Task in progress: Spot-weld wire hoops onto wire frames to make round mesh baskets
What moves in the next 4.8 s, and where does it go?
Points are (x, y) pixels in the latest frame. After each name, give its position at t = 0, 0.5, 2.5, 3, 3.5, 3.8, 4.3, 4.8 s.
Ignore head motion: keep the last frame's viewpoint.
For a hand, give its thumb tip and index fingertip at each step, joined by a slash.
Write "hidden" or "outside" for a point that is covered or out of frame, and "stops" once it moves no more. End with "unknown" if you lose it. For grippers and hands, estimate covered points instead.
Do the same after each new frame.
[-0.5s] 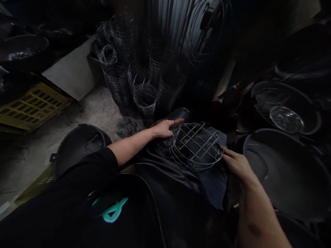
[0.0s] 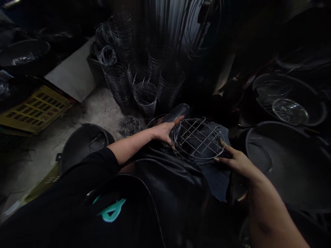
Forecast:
wire hoop with crossbars: (199, 138) (196, 138) hidden (183, 127) (212, 165) (208, 161) (223, 136) (202, 136)
left hand: (173, 148)/(183, 116) (171, 136)/(179, 115) (149, 107)/(148, 87) (162, 110)/(164, 95) (182, 157)/(209, 148) (184, 190)/(204, 193) (184, 126)/(189, 104) (184, 121)/(190, 104)

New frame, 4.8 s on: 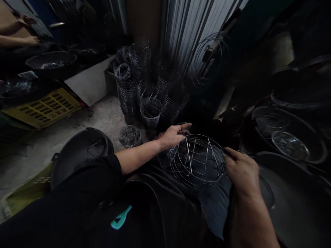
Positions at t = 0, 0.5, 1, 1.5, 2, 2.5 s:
left hand: (185, 140)/(191, 125) (189, 137)/(193, 123) (189, 142)/(191, 129) (184, 145)/(186, 132) (188, 140)/(192, 127) (185, 143)/(189, 130)
right hand: (225, 154)/(224, 150) (229, 161)/(228, 154) (227, 170)/(227, 164) (221, 169)/(226, 162) (224, 169)/(223, 162) (217, 171)/(223, 163)

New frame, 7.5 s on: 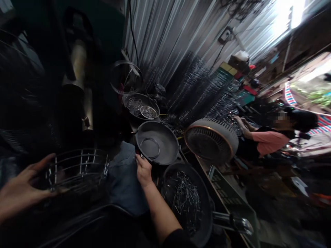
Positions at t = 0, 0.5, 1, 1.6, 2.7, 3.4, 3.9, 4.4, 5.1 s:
round wire mesh basket: (79, 174) (82, 164) (84, 159) (83, 138) (81, 129) (80, 133) (63, 158) (84, 152) (84, 136)
bunch of short wire rods: (140, 156) (99, 171) (90, 166) (84, 145) (93, 138) (79, 168) (53, 183) hidden hidden
left hand: (60, 179)/(53, 156) (77, 181)/(67, 146) (79, 173)/(68, 145) (81, 152)/(69, 125) (79, 137)/(65, 110) (72, 144)/(61, 134) (67, 175)/(50, 143) (80, 163)/(65, 137) (83, 146)/(67, 122)
right hand: (136, 160)/(132, 155) (98, 180)/(97, 175) (90, 170)/(83, 168) (84, 147)/(80, 147) (90, 141)/(95, 132) (74, 173)/(75, 169) (52, 183)/(50, 186) (88, 162)/(83, 159) (84, 142)/(82, 142)

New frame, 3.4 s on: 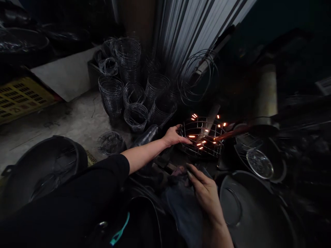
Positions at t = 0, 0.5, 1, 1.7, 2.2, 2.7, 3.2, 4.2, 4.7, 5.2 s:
round wire mesh basket: (202, 138) (195, 159) (201, 160) (211, 148) (210, 143) (207, 138) (195, 155) (193, 161) (193, 162) (192, 167)
bunch of short wire rods: (191, 170) (189, 177) hidden hidden hidden hidden (199, 169) (191, 180) (186, 183) (189, 185)
left hand: (193, 144)/(187, 128) (182, 167)/(187, 135) (193, 167)/(196, 137) (203, 155)/(203, 126) (206, 147)/(205, 121) (206, 144)/(203, 113) (182, 161)/(190, 134) (183, 170)/(191, 142) (182, 172)/(191, 144) (185, 174)/(192, 146)
right hand: (189, 172)/(185, 165) (191, 178)/(183, 174) (200, 173)/(195, 164) (211, 155)/(206, 151) (213, 146)/(210, 143) (216, 157)/(216, 152) (191, 187)/(188, 172) (189, 187)/(180, 182) (184, 189)/(176, 178) (187, 201)/(180, 198)

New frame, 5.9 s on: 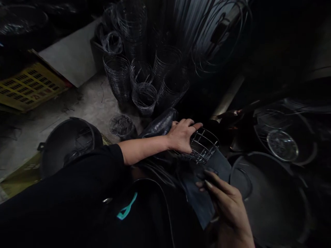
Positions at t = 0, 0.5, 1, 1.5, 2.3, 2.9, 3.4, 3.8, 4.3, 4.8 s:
round wire mesh basket: (201, 146) (202, 149) (202, 148) (210, 140) (228, 123) (225, 120) (221, 115) (213, 131) (223, 131) (227, 121)
bunch of short wire rods: (205, 183) (214, 178) (213, 175) hidden hidden hidden (219, 143) hidden hidden hidden
left hand: (196, 151)/(202, 126) (194, 151)/(203, 125) (196, 152)/(203, 125) (202, 147)/(209, 120) (215, 129)/(222, 100) (217, 120)/(224, 95) (208, 124)/(204, 89) (199, 141)/(204, 110) (210, 139)/(218, 108) (220, 129)/(221, 100)
right hand: (207, 183)/(204, 172) (216, 179)/(217, 168) (208, 179)/(212, 165) (206, 152)/(202, 142) (228, 130)/(221, 126) (237, 121)/(236, 115) (217, 147)/(218, 137) (207, 144)/(200, 142) (220, 142)/(214, 135) (228, 129)/(222, 125)

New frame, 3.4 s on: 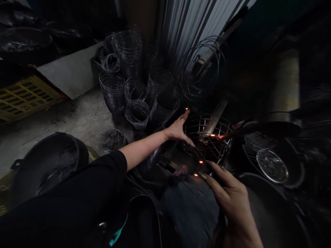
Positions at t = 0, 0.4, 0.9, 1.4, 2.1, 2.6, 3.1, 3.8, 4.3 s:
round wire mesh basket: (208, 138) (198, 157) (209, 156) (213, 146) (209, 139) (207, 139) (190, 161) (199, 161) (213, 147)
bunch of short wire rods: (206, 169) hidden hidden hidden (231, 166) hidden hidden hidden hidden
left hand: (196, 147)/(192, 111) (186, 166)/(191, 132) (197, 165)/(204, 132) (206, 154)/(207, 124) (211, 143)/(209, 115) (191, 147)/(185, 119) (174, 166)/(183, 134) (189, 169)/(195, 137) (199, 153)/(204, 124)
right hand: (204, 174)/(205, 162) (191, 174)/(185, 170) (207, 169)/(201, 160) (214, 156)/(208, 150) (221, 162)/(239, 148) (212, 207)/(214, 194) unknown

